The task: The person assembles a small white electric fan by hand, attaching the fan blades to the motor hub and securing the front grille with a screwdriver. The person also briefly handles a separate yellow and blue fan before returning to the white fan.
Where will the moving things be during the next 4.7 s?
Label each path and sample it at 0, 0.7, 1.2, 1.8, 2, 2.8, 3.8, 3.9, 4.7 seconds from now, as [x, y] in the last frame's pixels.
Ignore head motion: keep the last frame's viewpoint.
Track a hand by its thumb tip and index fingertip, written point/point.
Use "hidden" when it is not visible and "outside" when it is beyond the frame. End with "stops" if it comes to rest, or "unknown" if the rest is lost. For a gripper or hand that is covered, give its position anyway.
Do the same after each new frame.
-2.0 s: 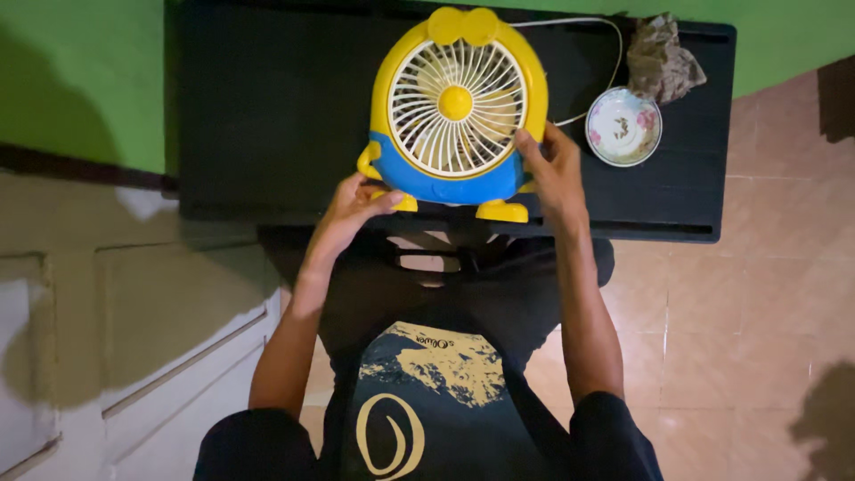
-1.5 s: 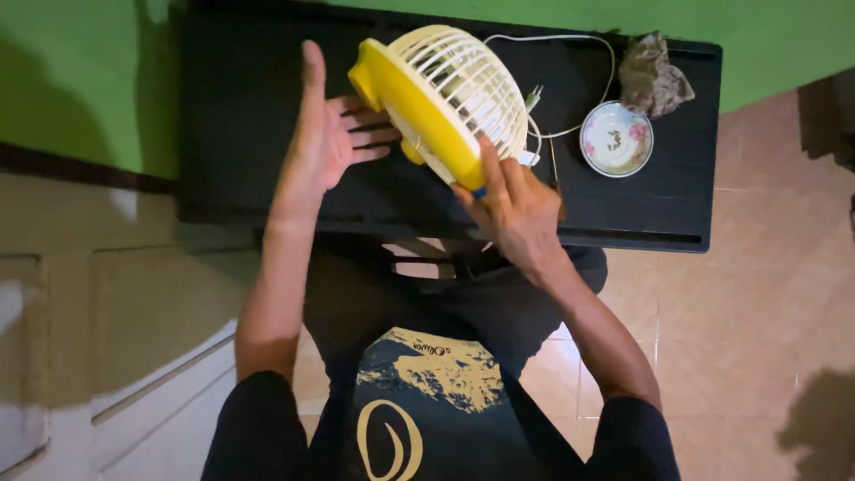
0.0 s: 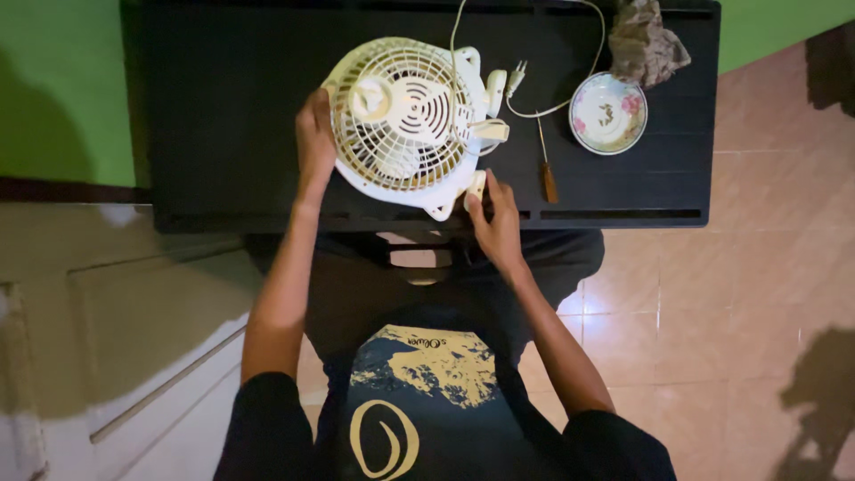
screwdriver with orange-brown handle: [546, 164] [546, 164] [546, 164] [546, 164] [546, 164] [546, 164] [546, 164] [546, 164] [544, 191]
small metal screw: hidden hidden [591, 133] [462, 194] [461, 193] [463, 192] stops
left hand: [321, 93]/[339, 93] [319, 127]/[331, 117] [319, 132]/[328, 120] [322, 132]/[331, 118] [322, 136]/[331, 123] [323, 138]/[331, 123] [461, 133]/[445, 68] [461, 136]/[445, 64] [456, 149]/[419, 61]
right hand: [472, 198]/[490, 172] [601, 134]/[607, 124] [586, 131]/[591, 132] [468, 197]/[469, 189] [466, 197]/[466, 189] [466, 196]/[468, 186] [480, 195]/[485, 182] [513, 184]/[526, 166] [563, 200]/[564, 183]

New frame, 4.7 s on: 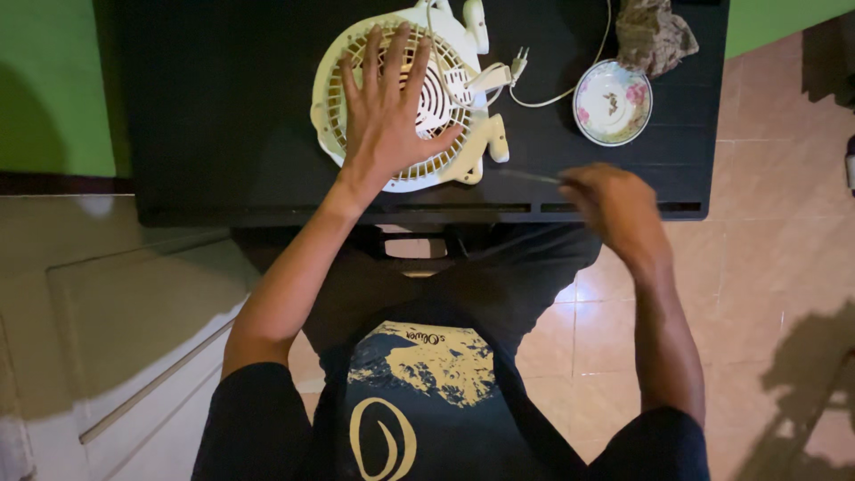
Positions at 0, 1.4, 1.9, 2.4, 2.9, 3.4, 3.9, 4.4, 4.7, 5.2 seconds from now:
screwdriver with orange-brown handle: [554, 180] [479, 178] hidden hidden hidden hidden hidden [463, 179] [455, 177] [455, 176]
right hand: [569, 188]/[569, 171] [499, 187]/[501, 183] [481, 189]/[483, 191] [482, 196]/[481, 193] [483, 187]/[482, 186] [482, 182]/[481, 176] [481, 183]/[479, 174] [495, 195]/[497, 195] [487, 190]/[483, 183] [482, 185]/[475, 175]

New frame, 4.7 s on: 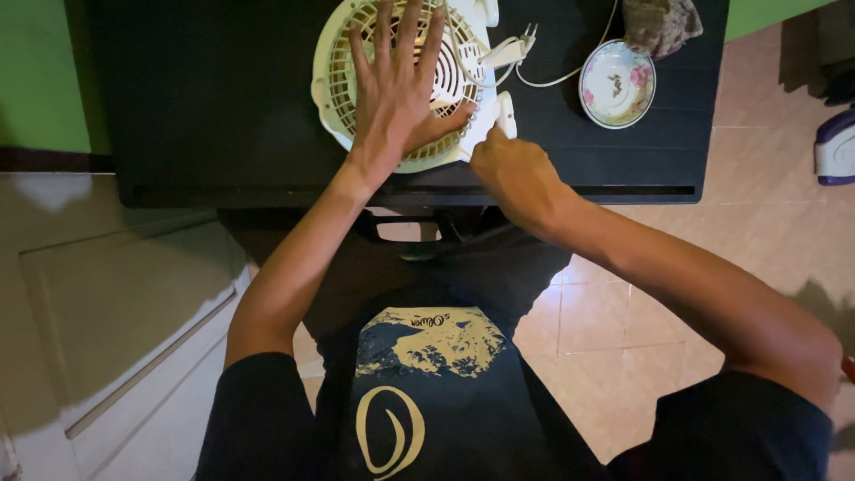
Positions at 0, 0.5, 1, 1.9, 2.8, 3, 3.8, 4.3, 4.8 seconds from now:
right hand: [497, 170]/[494, 162] [493, 164]/[486, 154] [495, 162]/[494, 153] [497, 169]/[492, 164] [498, 176]/[495, 173] [512, 180]/[509, 179] [504, 181]/[502, 179] [516, 181]/[517, 181] [506, 172]/[501, 163]

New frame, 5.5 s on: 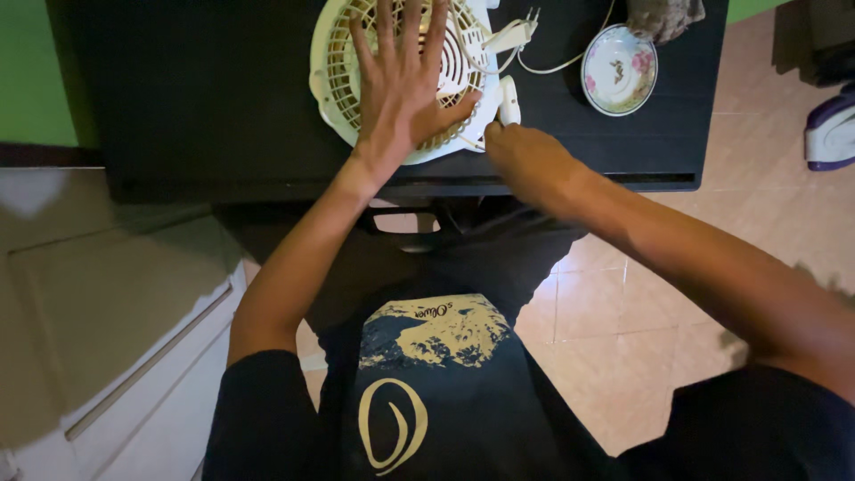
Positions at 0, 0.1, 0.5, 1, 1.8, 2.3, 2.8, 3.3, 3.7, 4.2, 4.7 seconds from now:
screwdriver with orange-brown handle: [476, 144] [472, 144] [476, 142] [474, 143] [476, 144] [479, 147] [495, 149] [484, 145] [480, 145] [484, 146] [587, 133]
left hand: [486, 93]/outside [485, 94]/[434, 0] [486, 91]/outside [485, 92]/[436, 1] [487, 93]/[437, 2] [488, 94]/[436, 3] [487, 92]/[437, 5] [486, 93]/[438, 4] [484, 98]/[435, 9] [490, 91]/[440, 4] [463, 121]/[459, 15]
right hand: [501, 159]/[497, 149] [503, 168]/[500, 162] [502, 153]/[500, 148] [504, 167]/[505, 163] [505, 178]/[507, 178] [515, 171]/[515, 166] [507, 159]/[515, 150] [510, 170]/[514, 167] [511, 162]/[507, 153] [508, 152]/[511, 149] [598, 140]/[603, 148]

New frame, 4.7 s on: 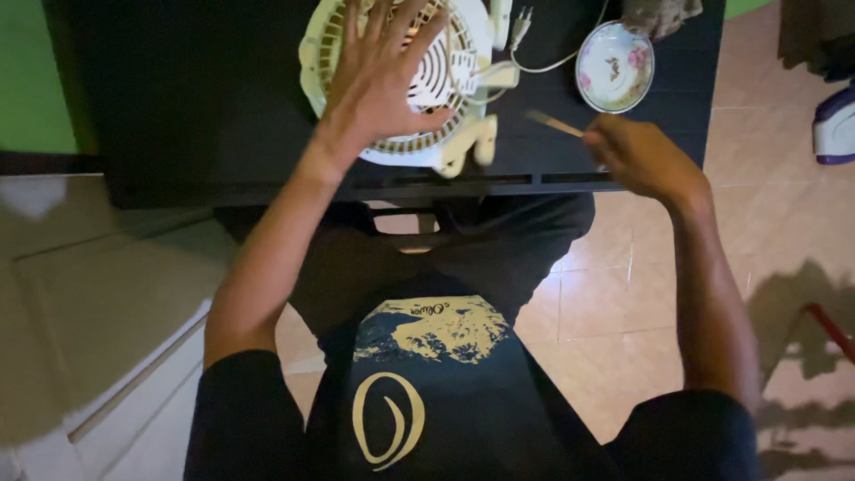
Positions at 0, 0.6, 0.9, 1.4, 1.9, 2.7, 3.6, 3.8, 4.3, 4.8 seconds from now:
screwdriver with orange-brown handle: [574, 131] [632, 63] [615, 57] [624, 53] [608, 49] [505, 46] [495, 50] [495, 52] [487, 55] [529, 72]
left hand: [447, 120]/[439, 13] [453, 55]/[444, 6] [435, 58]/[451, 22] [430, 61]/[448, 31] stops
right hand: [585, 138]/[592, 146] [627, 86]/[638, 78] [618, 71]/[622, 67] [621, 67]/[627, 68] [613, 72]/[617, 72] [494, 68]/[492, 64] [486, 83]/[484, 74] [487, 81]/[490, 75] [486, 83]/[491, 73] [535, 92]/[542, 69]

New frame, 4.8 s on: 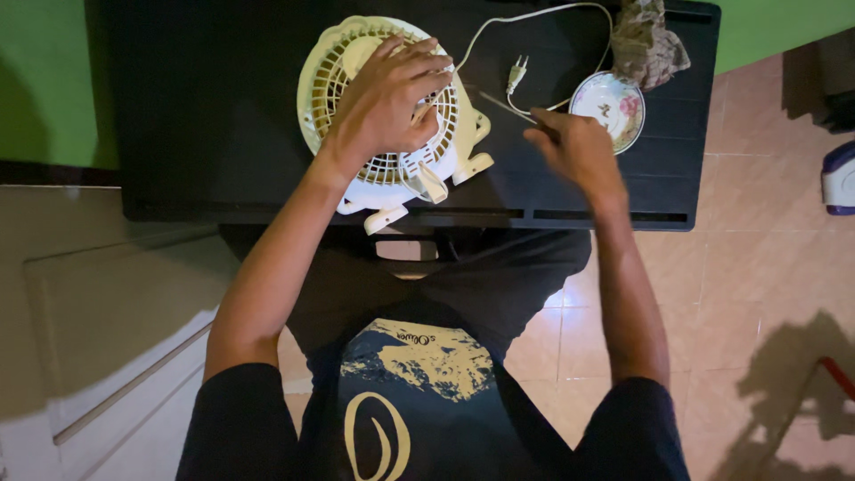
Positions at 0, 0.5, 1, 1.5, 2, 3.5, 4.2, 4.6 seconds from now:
screwdriver with orange-brown handle: [521, 115] [521, 132] [519, 130] [516, 127] [494, 114] hidden hidden hidden
right hand: [527, 134]/[534, 113] [526, 142]/[530, 129] [523, 141]/[531, 130] [523, 138]/[534, 134] [507, 108]/[516, 110] [484, 105]/[490, 107] [496, 110]/[498, 114] [496, 112]/[498, 110]

